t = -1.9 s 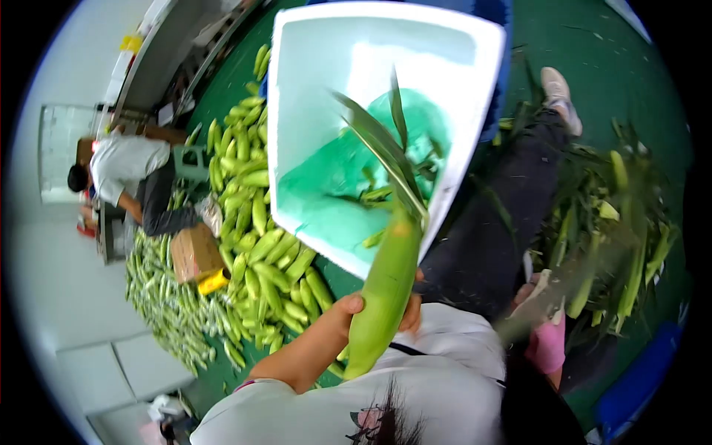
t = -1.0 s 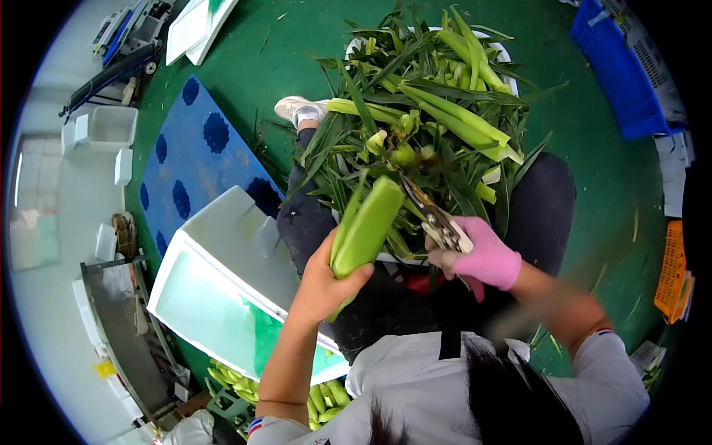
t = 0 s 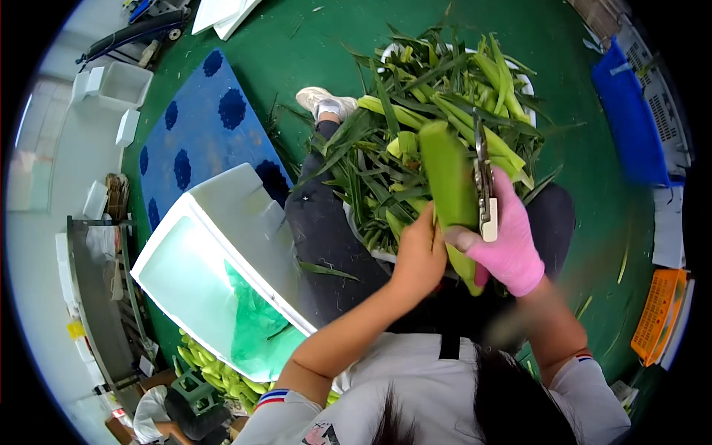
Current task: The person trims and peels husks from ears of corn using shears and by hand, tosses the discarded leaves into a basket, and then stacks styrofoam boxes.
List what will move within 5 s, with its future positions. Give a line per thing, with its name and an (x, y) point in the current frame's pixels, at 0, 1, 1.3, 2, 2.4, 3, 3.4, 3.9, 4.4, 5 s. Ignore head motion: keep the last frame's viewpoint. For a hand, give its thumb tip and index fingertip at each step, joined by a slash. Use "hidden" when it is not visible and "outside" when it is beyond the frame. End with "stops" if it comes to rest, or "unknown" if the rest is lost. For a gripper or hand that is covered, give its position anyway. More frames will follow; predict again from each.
ear of corn: (451, 200) (384, 193) (407, 225) (285, 300) (294, 268) (266, 404) (233, 399) hidden hidden hidden
pruning shears: (485, 195) (490, 232) (462, 241) (434, 156) (425, 102) (428, 190) (447, 202) (468, 236) (213, 305) (240, 273)
green plastic bag: (261, 328) (261, 328) (261, 328) (261, 328) (261, 328) (261, 328) (261, 328) (234, 322) (219, 338) (244, 283)
pile of corn husks: (434, 133) (434, 133) (434, 133) (429, 132) (440, 126) (413, 142) stops
left hand: (444, 221)/(447, 203) (408, 238)/(377, 193) (410, 263)/(395, 225) (268, 309)/(297, 283) (279, 273)/(305, 251) (265, 407)/(275, 400) (266, 396)/(245, 400) (209, 342)/(212, 331) (182, 364)/(183, 356) (278, 307)/(280, 292)
right hand: (451, 235)/(471, 175) (470, 276)/(476, 204) (452, 273)/(453, 236) (441, 161)/(436, 136) (437, 100)/(432, 93) (426, 188)/(420, 174) (456, 211)/(439, 185) (441, 257)/(437, 219) (232, 323)/(228, 310) (251, 346)/(241, 258)

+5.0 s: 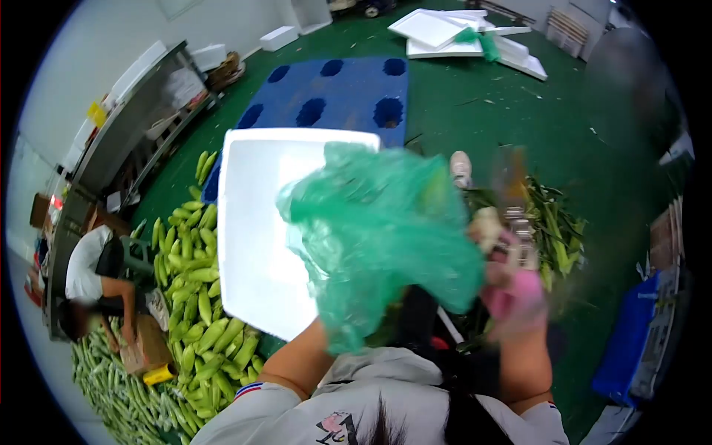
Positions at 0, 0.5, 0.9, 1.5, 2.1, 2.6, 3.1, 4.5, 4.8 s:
pruning shears: (515, 228) (658, 289) hidden (630, 368) (593, 388) hidden hidden hidden hidden
green plastic bag: (378, 234) (566, 260) (607, 266) (611, 304) (563, 366) outside outside hidden hidden
white styrofoam box: (278, 228) (278, 228) (278, 228) (303, 219) (343, 177) (585, 168) hidden hidden hidden
left hand: (374, 269)/(376, 261) (511, 228)/(521, 190) (615, 219)/(620, 204) (379, 239)/(339, 210) (385, 266)/(367, 242) (595, 333)/(582, 280) unknown
right hand: (491, 261)/(487, 222) (644, 300)/(653, 280) unknown

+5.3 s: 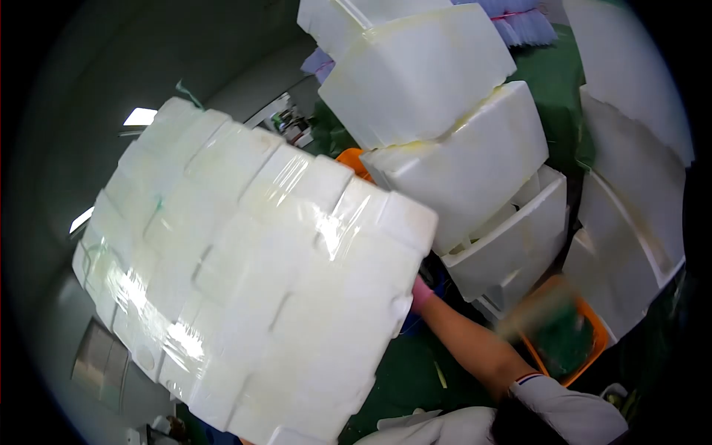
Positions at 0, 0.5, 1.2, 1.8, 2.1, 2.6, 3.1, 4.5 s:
pruning shears: hidden hidden (237, 75) outside outside outside (511, 94) (392, 172)
white styrofoam box: (250, 273) (223, 295) (212, 151) outside outside outside outside outside
left hand: (166, 379)/(171, 370) (203, 363)/(207, 355) (232, 234)/(233, 225) (275, 41)/(273, 38) (287, 37)/(284, 32) (302, 32)/(299, 29) (330, 106)/(315, 100) (342, 125)/(353, 120)
right hand: (395, 263)/(385, 265) (306, 263)/(296, 271) (233, 85)/(233, 94) outside outside outside (495, 99)/(520, 89) (383, 179)/(399, 157)

